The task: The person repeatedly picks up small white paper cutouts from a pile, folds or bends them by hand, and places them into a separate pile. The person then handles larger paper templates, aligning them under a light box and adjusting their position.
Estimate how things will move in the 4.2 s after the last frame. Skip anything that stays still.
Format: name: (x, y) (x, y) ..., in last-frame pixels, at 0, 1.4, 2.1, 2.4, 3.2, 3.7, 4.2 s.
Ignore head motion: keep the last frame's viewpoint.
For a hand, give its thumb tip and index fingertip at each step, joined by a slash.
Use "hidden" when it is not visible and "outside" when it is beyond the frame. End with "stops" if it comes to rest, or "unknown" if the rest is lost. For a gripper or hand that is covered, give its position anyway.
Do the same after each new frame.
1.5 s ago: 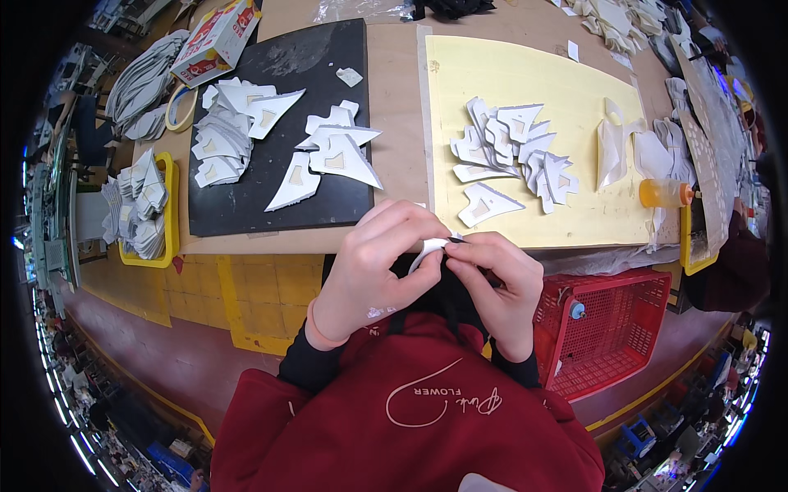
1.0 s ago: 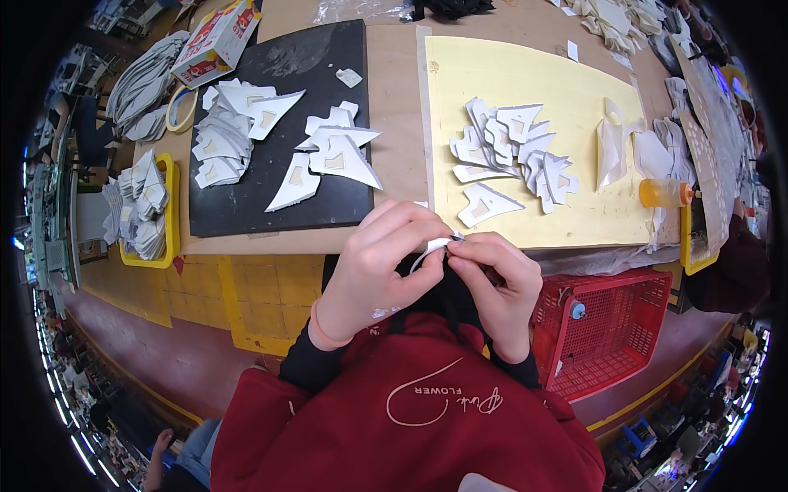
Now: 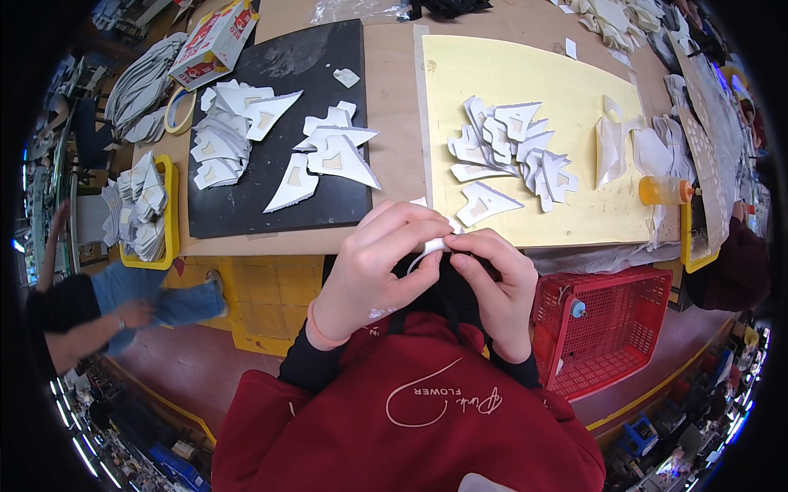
small black thread snips: hidden hidden (394, 152) (408, 159) (437, 212) (518, 257) (509, 244)
white pointed cutout: (433, 244) (304, 190) hidden hidden hidden hidden hidden
small stack of white cutouts: (335, 149) (338, 131) (329, 145) (330, 167) (265, 157) stops
white pointed cutout: (484, 203) (484, 203) (484, 203) (484, 203) (484, 203) (484, 203) (473, 218)
left hand: (429, 252)/(441, 231) (309, 195)/(302, 173) (344, 179)/(335, 165) (327, 193)/(318, 179) (268, 159)/(248, 126) (455, 201)/(453, 176) (461, 221)/(460, 208)
right hand: (451, 259)/(446, 238) (393, 142)/(399, 136) (374, 153)/(377, 144) (373, 167)/(376, 143) (412, 208)/(407, 198) (526, 258)/(499, 231) (493, 239)/(500, 208)

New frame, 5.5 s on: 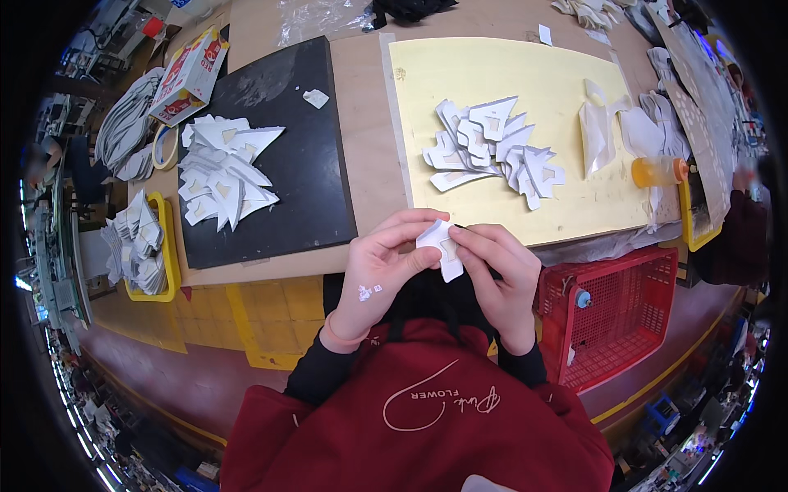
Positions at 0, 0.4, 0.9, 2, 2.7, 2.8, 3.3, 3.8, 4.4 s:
small black thread snips: (461, 229) (463, 229) (461, 233) hidden hidden hidden (455, 275) (465, 226) (462, 226)
white pointed cutout: (442, 247) (443, 246) (443, 250) (430, 250) (308, 168) (256, 168) (256, 175) stops
white pointed cutout: hidden hidden hidden hidden hidden hidden (441, 148) (429, 203) (423, 223)
white pointed cutout: hidden hidden hidden hidden hidden hidden hidden (434, 231) (427, 200)
left hand: (437, 247)/(444, 229) (435, 247)/(441, 234) (436, 250)/(439, 237) (424, 248)/(429, 238) (295, 176)/(282, 159) (245, 176)/(231, 165) (448, 157)/(432, 131) (413, 212)/(409, 201) (416, 215)/(416, 194)
right hand: (460, 248)/(452, 229) (462, 250)/(457, 231) (462, 252)/(457, 236) (461, 254)/(442, 236) (425, 292)/(397, 270) (435, 284)/(413, 260) (460, 284)/(449, 256) (464, 233)/(462, 218) (461, 249)/(456, 229)

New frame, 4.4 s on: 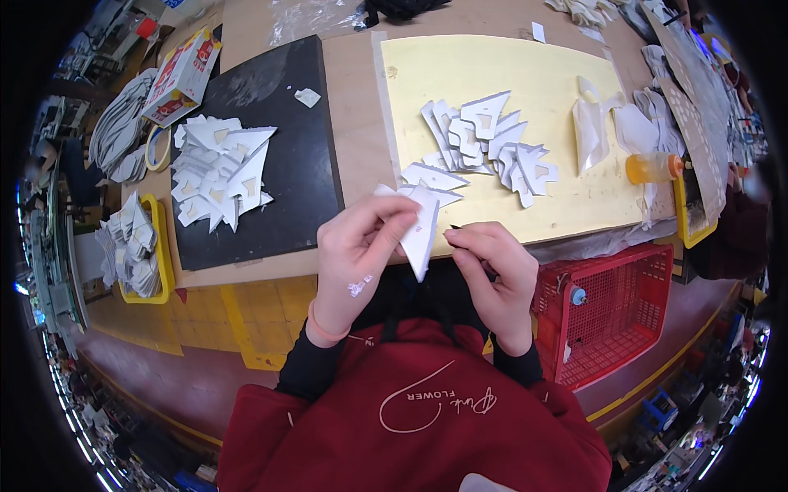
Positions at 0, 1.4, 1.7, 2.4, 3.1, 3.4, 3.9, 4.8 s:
small black thread snips: (456, 229) (449, 244) (447, 243) (444, 254) (466, 264) (474, 269) (462, 257) (451, 256)
white pointed cutout: (416, 226) (424, 236) (424, 236) (421, 234) (309, 175) (256, 183) stops
white pointed cutout: (441, 197) (441, 197) (441, 197) (441, 197) (441, 197) (441, 197) (424, 223) (434, 239)
left hand: (409, 218)/(408, 197) (426, 259)/(427, 211) (426, 259)/(427, 212) (419, 258)/(425, 212) (319, 194)/(306, 168) (293, 188)/(273, 161) (413, 222)/(408, 202) (420, 253)/(422, 226)
right hand: (455, 252)/(449, 232) (441, 264)/(439, 249) (442, 264)/(438, 246) (446, 263)/(431, 242) (417, 301)/(392, 271) (458, 272)/(452, 240) (445, 259)/(446, 226) (440, 260)/(438, 234)

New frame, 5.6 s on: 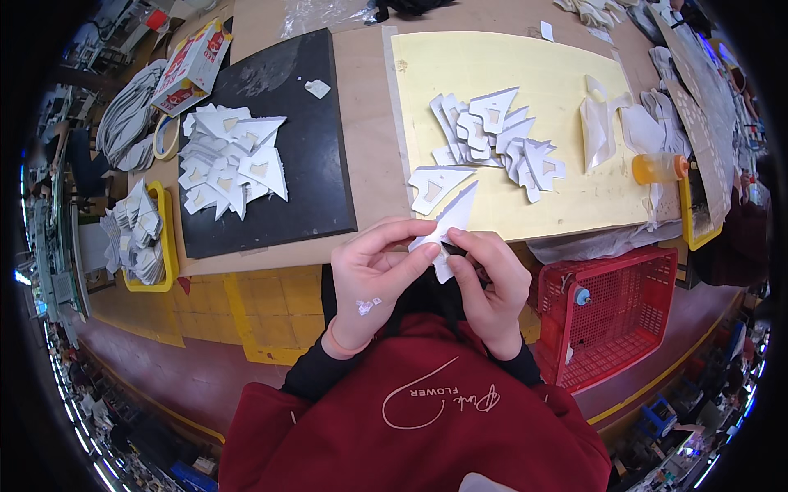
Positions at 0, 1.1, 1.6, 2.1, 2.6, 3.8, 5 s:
white pointed cutout: (447, 230) (447, 231) (447, 233) (443, 229) (442, 237) (257, 160) (257, 160)
white pointed cutout: (433, 186) (433, 186) (433, 186) (433, 186) (433, 186) (433, 186) (442, 228)
left hand: (428, 250)/(428, 224) (433, 255)/(431, 227) (433, 255)/(430, 225) (430, 250)/(428, 223) (432, 249)/(432, 222) (407, 179)/(388, 150) (424, 237)/(409, 221)

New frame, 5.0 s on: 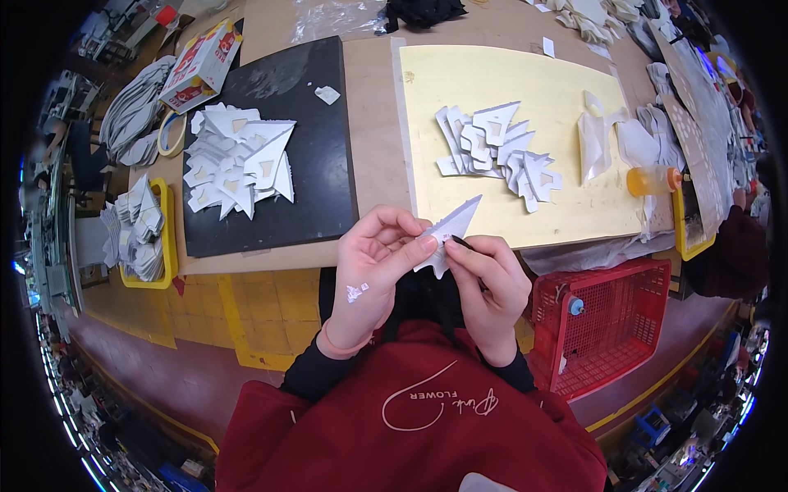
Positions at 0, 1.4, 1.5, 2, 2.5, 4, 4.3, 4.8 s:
small black thread snips: (463, 244) (464, 250) (464, 250) (459, 241) (455, 255) hidden (473, 265) (455, 241)
white pointed cutout: (446, 234) (448, 241) (448, 241) (445, 237) (446, 236) (403, 207) (444, 218) (442, 215)
left hand: (428, 242)/(414, 227) (429, 252)/(389, 254) (430, 253)/(390, 254) (430, 249)/(389, 251) (427, 247)/(387, 246) (394, 209)/(383, 185) (432, 239)/(433, 215) (431, 247)/(434, 222)
right hand: (445, 259)/(447, 241) (448, 266)/(450, 249) (449, 265)/(450, 249) (450, 261)/(447, 240) (448, 263)/(445, 238) (428, 295)/(409, 266) (455, 273)/(464, 241) (446, 261)/(449, 244)

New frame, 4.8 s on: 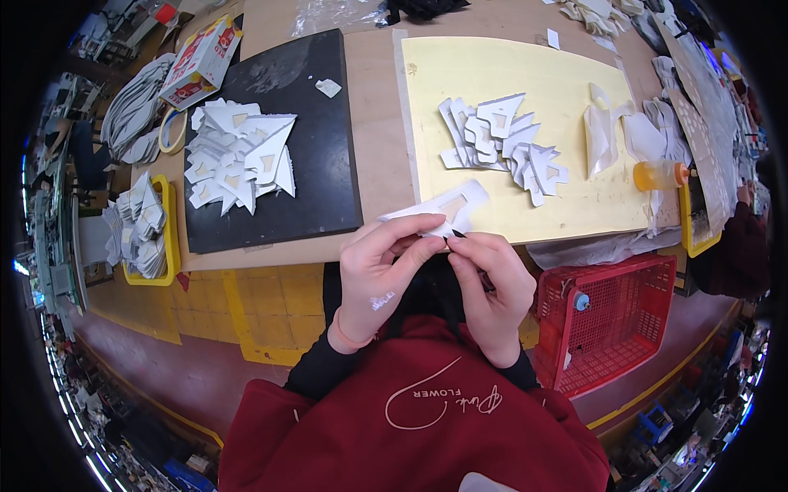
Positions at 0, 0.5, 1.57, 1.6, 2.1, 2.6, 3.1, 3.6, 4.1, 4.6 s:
small black thread snips: (459, 235) (467, 251) (457, 243) (456, 241) (455, 254) (460, 250) (467, 253) (472, 255) (470, 255) (474, 263)
white pointed cutout: (446, 209) (444, 225) stops
left hand: (435, 242)/(438, 216) (433, 249)/(430, 209) (432, 256)/(432, 214) (432, 256)/(431, 213) (430, 250)/(429, 208) (433, 249)/(431, 209) (432, 247)/(431, 207) (434, 250)/(433, 209) (437, 253)/(434, 211) (436, 258)/(434, 214)

